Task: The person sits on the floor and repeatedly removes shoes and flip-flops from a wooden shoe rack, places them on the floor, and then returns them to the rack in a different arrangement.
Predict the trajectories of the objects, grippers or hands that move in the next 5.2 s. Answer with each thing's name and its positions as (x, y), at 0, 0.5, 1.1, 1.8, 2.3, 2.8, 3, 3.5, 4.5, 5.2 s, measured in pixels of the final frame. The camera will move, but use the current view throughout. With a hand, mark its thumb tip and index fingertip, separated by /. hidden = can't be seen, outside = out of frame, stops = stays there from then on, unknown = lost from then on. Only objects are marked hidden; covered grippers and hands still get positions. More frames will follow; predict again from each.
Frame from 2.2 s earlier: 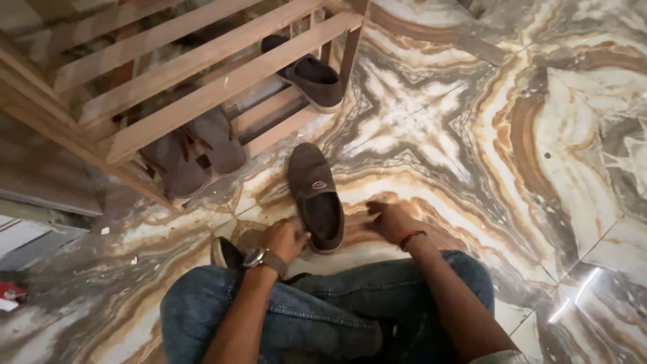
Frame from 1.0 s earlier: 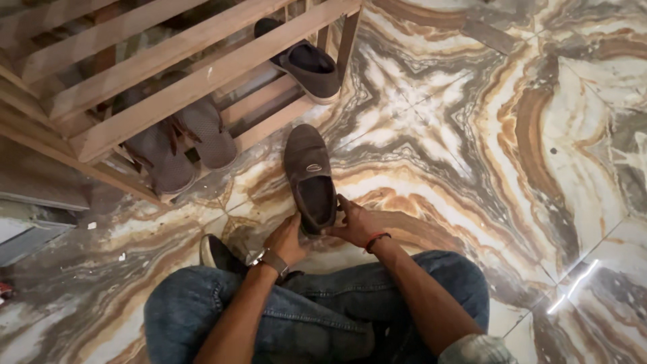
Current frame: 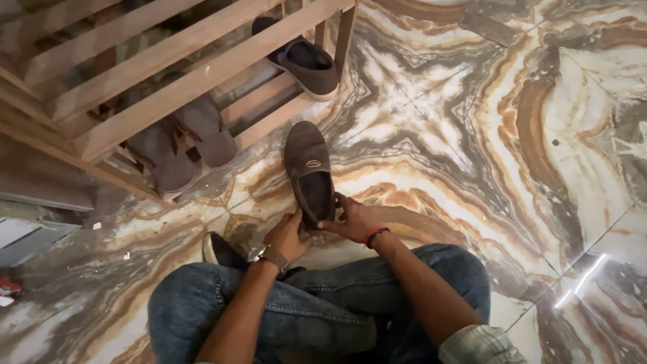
brown slip-on loafer: (309, 173) (310, 168) (306, 174) (299, 175) (314, 177) (312, 175) (322, 182) (324, 181) (325, 179) (314, 170)
left hand: (313, 241)/(300, 206) (310, 236)/(300, 200) (309, 219)/(294, 196) (307, 218)/(285, 216) (302, 211)/(294, 212) (297, 205)/(295, 215) (315, 224)/(303, 213) (320, 240)/(306, 208) (317, 215)/(304, 203) (315, 220)/(305, 212)
right hand: (321, 228)/(334, 192) (327, 215)/(333, 206) (332, 220)/(336, 211) (329, 228)/(328, 214) (345, 185)/(347, 183) (346, 180)/(347, 179) (338, 194)/(340, 194) (339, 211)/(338, 205) (348, 191)/(345, 197) (330, 204)/(335, 200)

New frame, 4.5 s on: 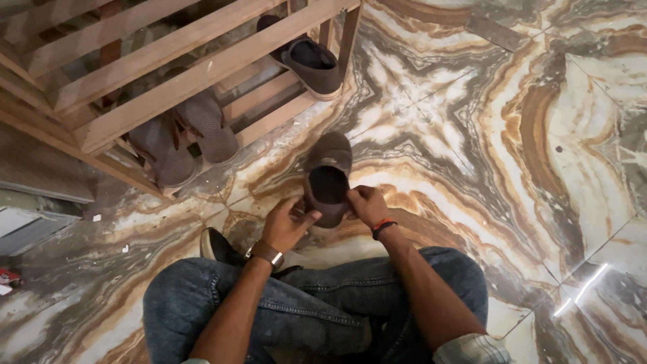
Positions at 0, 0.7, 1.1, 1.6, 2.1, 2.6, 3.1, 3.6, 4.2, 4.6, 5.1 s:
brown slip-on loafer: (328, 178) (317, 169) (318, 180) (317, 201) (332, 162) (334, 172) (335, 191) (322, 172) (332, 169) (334, 169) (325, 174)
left hand: (318, 213)/(305, 201) (316, 219)/(306, 210) (312, 220)/(300, 204) (308, 223)/(296, 191) (313, 231)/(303, 201) (314, 230)/(301, 201) (311, 228)/(293, 194) (316, 236)/(304, 204) (312, 231)/(306, 199) (312, 230)/(303, 198) (311, 227)/(299, 188)
right hand: (350, 191)/(346, 197) (331, 203)/(336, 200) (359, 194)/(353, 188) (324, 225)/(327, 222) (343, 203)/(357, 170) (360, 195)/(367, 187) (348, 202)/(353, 196) (344, 207)/(344, 188) (360, 205)/(367, 205) (340, 215)/(344, 180) (329, 229)/(328, 218)

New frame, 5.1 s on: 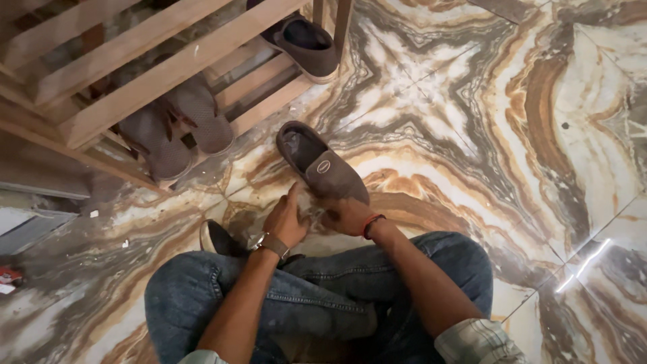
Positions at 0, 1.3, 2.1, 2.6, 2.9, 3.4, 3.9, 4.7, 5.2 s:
brown slip-on loafer: (321, 165) (323, 158) (331, 164) (329, 160) (325, 161) (315, 170) (305, 144) (264, 65) (264, 65)
left hand: (309, 220)/(295, 180) (300, 180)/(288, 162) (314, 224)/(307, 210) (318, 228)/(310, 211) (314, 228)/(307, 214) (311, 226)/(303, 213) (308, 223)/(299, 199) (308, 216)/(296, 199) (307, 227)/(296, 213)
right hand: (327, 221)/(326, 211) (341, 210)/(346, 185) (329, 231)/(350, 202) (330, 211)/(351, 194) (342, 202)/(354, 194) (349, 202)/(353, 195) (341, 186)/(348, 177) (288, 99)/(298, 78) (327, 228)/(328, 217)

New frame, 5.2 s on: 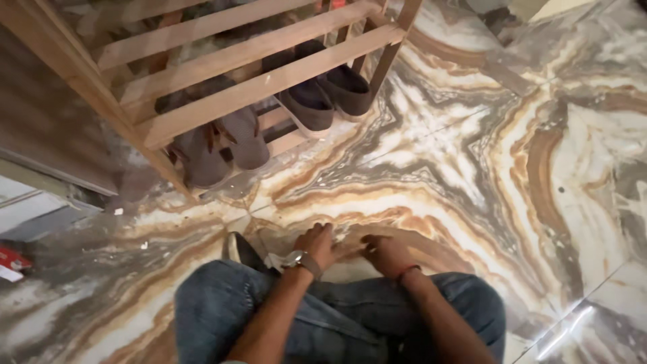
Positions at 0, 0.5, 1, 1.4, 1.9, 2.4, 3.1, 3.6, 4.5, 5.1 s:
brown flip-flop: (241, 131) (241, 131) (241, 131) (241, 131) (251, 123) (267, 156) (284, 177) (298, 181) (335, 198) (343, 195)
left hand: (341, 245)/(330, 230) (341, 251)/(330, 241) (342, 245)/(333, 231) (298, 180)/(281, 156) (289, 180)/(265, 157) (323, 229)/(311, 212) (314, 198)/(281, 181) (333, 197)/(317, 182) (351, 207)/(347, 204) (345, 221)/(323, 204)
right hand: (359, 248)/(359, 237) (359, 245)/(357, 232) (360, 244)/(358, 230) (360, 240)/(358, 229) (360, 241)/(357, 229) (363, 240)/(362, 229) (364, 242)/(364, 230) (361, 236)/(365, 216) (361, 232)/(379, 204) (355, 245)/(359, 227)

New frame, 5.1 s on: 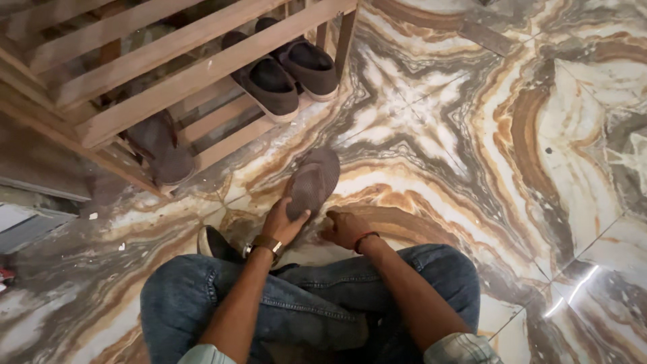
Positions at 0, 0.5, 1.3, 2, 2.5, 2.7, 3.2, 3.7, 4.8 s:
brown flip-flop: (311, 184) (314, 188) (308, 190) (303, 179) (299, 178) (292, 181) (280, 199) (307, 203) (321, 203)
left hand: (309, 211)/(289, 195) (311, 219)/(290, 201) (312, 220)/(303, 195) (313, 217)/(300, 192) (306, 226)/(302, 193) (306, 229)/(301, 198) (314, 218)/(302, 190) (318, 216)/(299, 193) (322, 212)/(311, 201)
right hand: (323, 234)/(328, 216) (321, 231)/(324, 204) (326, 233)/(329, 228) (331, 229)/(335, 202) (318, 245)/(314, 236) (323, 239)/(321, 231) (333, 226)/(338, 208) (328, 222)/(336, 199) (335, 219)/(343, 194)

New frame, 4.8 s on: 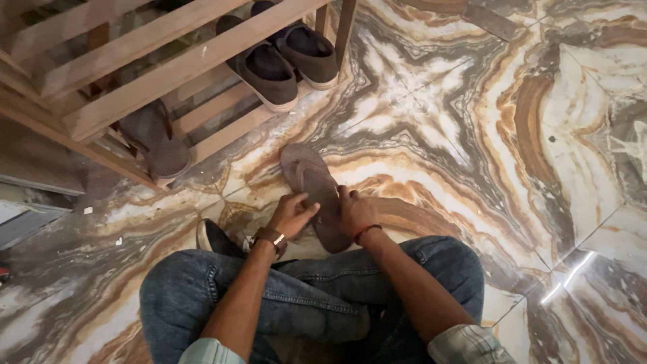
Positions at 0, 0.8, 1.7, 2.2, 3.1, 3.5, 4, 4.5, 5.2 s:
brown flip-flop: (317, 195) (344, 146) outside outside stops
brown flip-flop: (156, 140) (156, 140) (156, 140) (156, 140) (156, 140) (161, 127) (223, 152) (316, 181) (311, 183)
left hand: (318, 206)/(307, 195) (291, 188)/(280, 181) (288, 180)/(275, 168) (290, 182)/(277, 170) (214, 150)/(179, 142) (201, 150)/(153, 147) (251, 188)/(229, 184) (313, 223)/(287, 190) (318, 223)/(301, 200)
right hand: (332, 212)/(340, 187) (351, 213)/(355, 182) outside (315, 129)/(329, 114) (329, 221)/(330, 206) (330, 222)/(331, 208) (329, 210)/(331, 196) stops

